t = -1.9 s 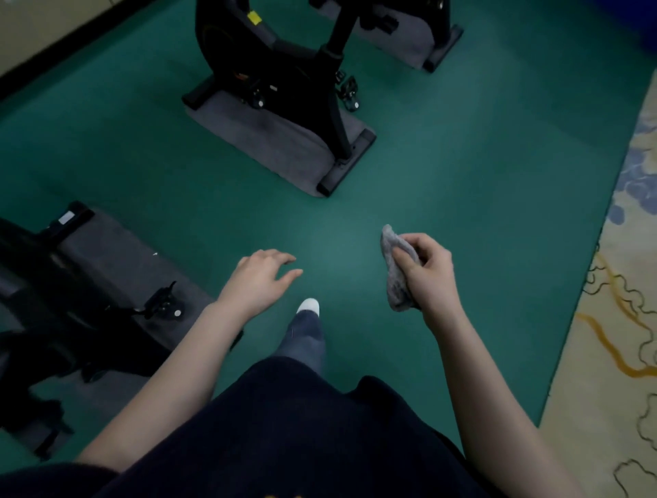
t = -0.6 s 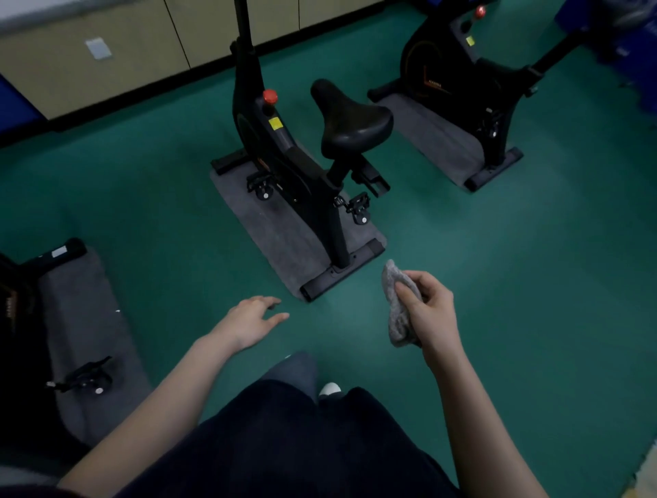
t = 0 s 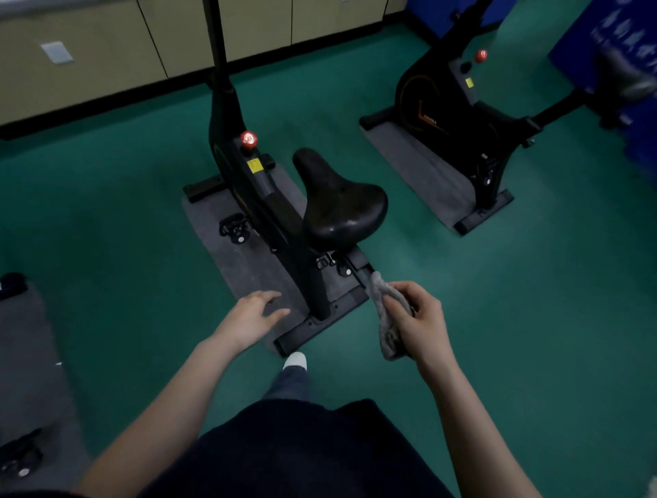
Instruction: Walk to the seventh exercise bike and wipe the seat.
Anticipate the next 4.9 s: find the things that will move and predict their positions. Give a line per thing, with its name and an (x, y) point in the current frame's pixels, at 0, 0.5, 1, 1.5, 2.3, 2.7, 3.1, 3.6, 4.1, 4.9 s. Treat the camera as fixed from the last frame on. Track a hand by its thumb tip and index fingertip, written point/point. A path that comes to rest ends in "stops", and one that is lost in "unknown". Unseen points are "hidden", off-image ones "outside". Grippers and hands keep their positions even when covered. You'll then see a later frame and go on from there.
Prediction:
gray rag: (390, 315) (386, 236) (376, 170) (309, 160) (297, 163) (296, 156) (324, 156) (326, 170) (323, 174) (346, 174)
left hand: (287, 309)/(279, 292) (304, 239)/(292, 227) (314, 191)/(304, 187) (313, 192)/(306, 187) (313, 192)/(307, 186) (313, 189)/(307, 179) (313, 190)/(308, 178) (314, 197)/(311, 187) (328, 208)/(308, 205) (346, 217)/(308, 202)
right hand: (384, 296)/(381, 292) (382, 226)/(376, 220) (373, 168)/(367, 162) (319, 168)/(307, 163) (289, 164)/(287, 171) (286, 157)/(284, 160) (320, 150)/(321, 151) (329, 174)/(322, 172) (331, 182)/(321, 180) (340, 168)/(332, 168)

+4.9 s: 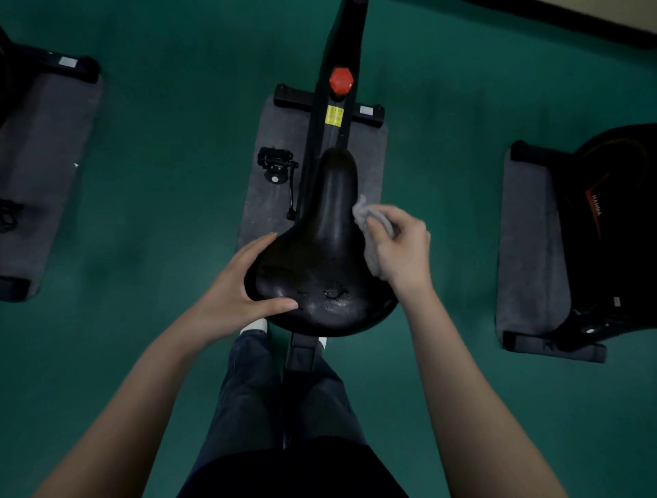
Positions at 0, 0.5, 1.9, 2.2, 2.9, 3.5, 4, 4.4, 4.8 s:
gray rag: (371, 232) (394, 255) (394, 317) (378, 314) (332, 305) (318, 284) (260, 265) (254, 305) (248, 270)
left hand: (294, 302)/(281, 232) (289, 333)/(281, 237) (285, 338)/(273, 243) (281, 335)/(272, 242) (265, 327)/(267, 240) (265, 329)/(263, 239) (272, 327)/(254, 254) (279, 321)/(248, 272) (276, 327)/(248, 290)
right hand: (369, 218)/(360, 208) (388, 242)/(381, 244) (393, 324)/(404, 310) unknown

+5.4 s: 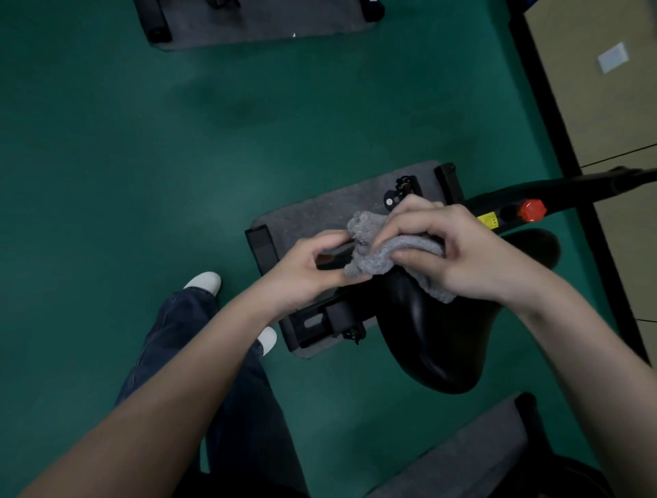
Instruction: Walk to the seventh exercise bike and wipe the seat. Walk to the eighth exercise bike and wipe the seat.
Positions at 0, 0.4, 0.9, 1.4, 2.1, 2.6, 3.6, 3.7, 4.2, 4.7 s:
gray rag: (388, 249) (398, 281) (481, 343) (479, 374) (410, 466) outside outside outside outside outside
left hand: (368, 278)/(365, 243) (370, 268)/(376, 228) (386, 263)/(388, 218) (387, 267)/(392, 218) (337, 290)/(361, 259) (344, 490)/(376, 441) outside outside outside outside
right hand: (383, 255)/(367, 252) (409, 300)/(385, 297) (481, 352)/(471, 333) (482, 375)/(502, 362) (414, 455)/(448, 440) outside outside outside outside outside

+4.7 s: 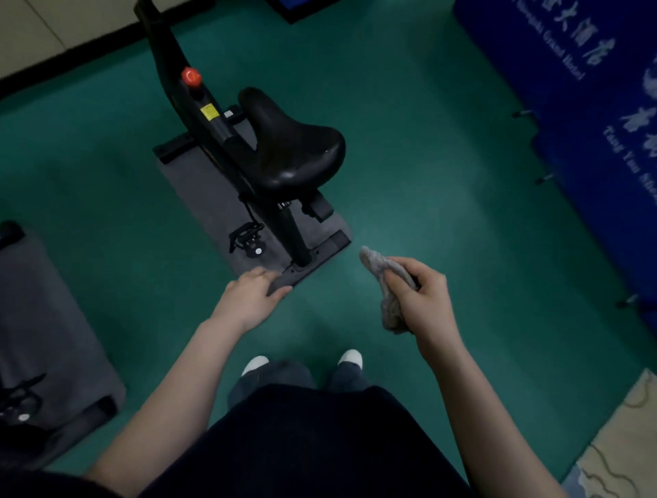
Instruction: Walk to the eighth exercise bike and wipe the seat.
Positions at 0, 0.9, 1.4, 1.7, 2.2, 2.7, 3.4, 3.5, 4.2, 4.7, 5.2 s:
gray rag: (389, 285) (331, 146) (273, 83) (249, 88) (249, 112) (267, 125) (248, 126) (243, 101) (288, 106) (323, 126) (336, 129)
left hand: (290, 285)/(279, 272) (284, 197)/(248, 168) (293, 194)/(248, 166) (301, 195)/(251, 174) (301, 197)/(249, 179) (301, 196)/(251, 181) (302, 193)/(251, 180) (302, 188)/(252, 176) (301, 192)/(250, 177) (303, 189)/(254, 177) (301, 187)/(254, 169)
right hand: (386, 272)/(378, 263) (328, 143)/(317, 134) (272, 78)/(262, 75) (249, 83)/(236, 85) (266, 118)/(253, 122) (284, 126)/(266, 126) (262, 123)/(256, 136) (257, 104)/(243, 110) (286, 105)/(284, 107) (319, 125)/(321, 132) (334, 129)/(325, 127)

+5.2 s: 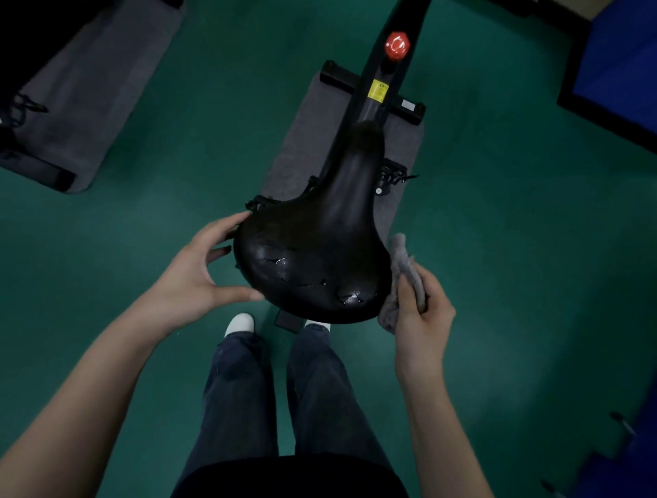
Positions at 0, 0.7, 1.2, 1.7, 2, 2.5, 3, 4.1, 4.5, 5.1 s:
gray rag: (400, 281) (398, 311) (384, 285) (325, 260) (308, 240) (267, 228) (241, 225) (221, 258) (236, 275) (253, 247)
left hand: (264, 297)/(256, 214) (258, 300)/(253, 217) (260, 294)/(252, 214) (259, 294)/(250, 213) (261, 291)/(246, 210) (264, 293)/(245, 215) (263, 292)/(235, 234) (274, 301)/(240, 268) (284, 308)/(249, 287) (286, 310)/(254, 289)
right hand: (399, 278)/(394, 263) (391, 312)/(401, 295) (372, 296)/(389, 276) (308, 289)/(320, 256) (306, 264)/(303, 232) (275, 259)/(255, 234) (259, 245)/(225, 236) (232, 260)/(219, 273) (257, 273)/(237, 289) (263, 241)/(235, 253)

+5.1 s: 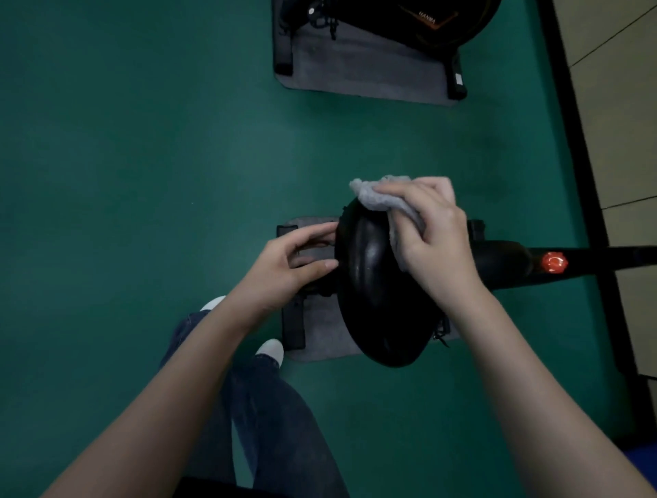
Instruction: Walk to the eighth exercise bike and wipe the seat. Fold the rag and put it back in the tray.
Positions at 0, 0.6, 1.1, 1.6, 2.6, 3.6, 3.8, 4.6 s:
gray rag: (388, 203) (410, 305) (460, 338) outside outside outside outside outside
left hand: (333, 265)/(338, 226) (332, 257)/(343, 224) (342, 217)/(362, 217) (480, 368)/(497, 369) outside outside outside outside
right hand: (397, 210)/(376, 190) (416, 344)/(404, 301) (461, 344)/(476, 312) outside outside outside outside outside

